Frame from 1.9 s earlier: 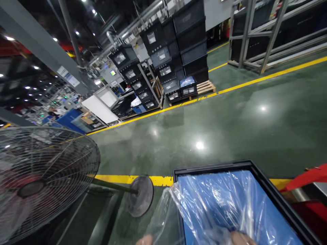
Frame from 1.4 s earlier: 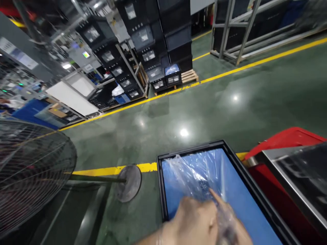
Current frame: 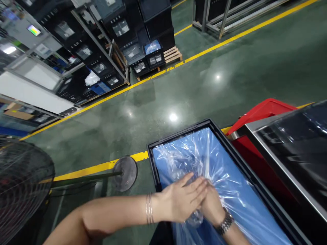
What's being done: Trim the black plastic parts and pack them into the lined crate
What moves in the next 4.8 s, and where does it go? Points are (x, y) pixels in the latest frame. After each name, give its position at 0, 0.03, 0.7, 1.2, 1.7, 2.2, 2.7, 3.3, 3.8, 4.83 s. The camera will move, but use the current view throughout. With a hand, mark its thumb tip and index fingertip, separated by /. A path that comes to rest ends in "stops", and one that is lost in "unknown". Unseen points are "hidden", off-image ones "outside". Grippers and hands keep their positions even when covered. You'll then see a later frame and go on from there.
clear plastic liner bag: (197, 184) (197, 184) (198, 191) (204, 192) (196, 193) (202, 187) (197, 186) (196, 182) (198, 183) (213, 187)
left hand: (199, 206)/(204, 192) (197, 201)/(199, 189) (190, 214)/(184, 198) (191, 191)/(184, 199) (184, 164)/(182, 165) (194, 196)/(197, 195) (184, 186)/(187, 192) (186, 184)/(187, 191) (189, 193)/(186, 196) (188, 177)/(195, 181)
right hand: (195, 187)/(192, 193) (194, 190)/(192, 196) (203, 199)/(188, 189) (204, 197)/(209, 214) unknown

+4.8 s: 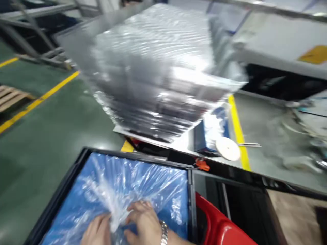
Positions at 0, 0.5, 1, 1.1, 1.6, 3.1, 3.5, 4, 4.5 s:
clear plastic liner bag: (118, 208) (157, 159) stops
round beige disc: (228, 148) (230, 144) (225, 109) stops
small blue box: (212, 133) (212, 133) (212, 133) (212, 133) (212, 123) (224, 117) stops
plastic packet of white labels: hidden (208, 135) (208, 135) (208, 135) (206, 125) (211, 119) (219, 122) (215, 121) (209, 124)
left hand: (105, 224)/(116, 215) (169, 171)/(170, 162) (175, 148)/(171, 150) (175, 148)/(171, 151) (170, 151)/(169, 155) (207, 127)/(205, 129) (217, 119)/(227, 113) (211, 123)/(214, 113) (207, 130)/(209, 123)
right hand: (129, 226)/(131, 227) (242, 151)/(237, 141) (222, 138)/(218, 139) (215, 140)/(212, 141) (205, 130)/(206, 125) (212, 116)/(214, 119) (216, 122)/(216, 125) (215, 123)/(216, 126) (212, 125)/(211, 126)

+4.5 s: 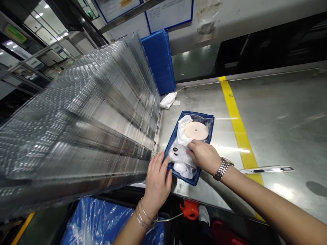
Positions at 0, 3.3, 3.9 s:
left hand: (167, 170)/(170, 158) outside outside

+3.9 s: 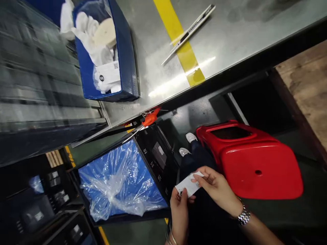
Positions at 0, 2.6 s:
white QR code label: (188, 186) (165, 160)
left hand: (186, 187)/(187, 186) (179, 161)/(172, 157)
right hand: (193, 175)/(193, 178) (164, 166)/(166, 164)

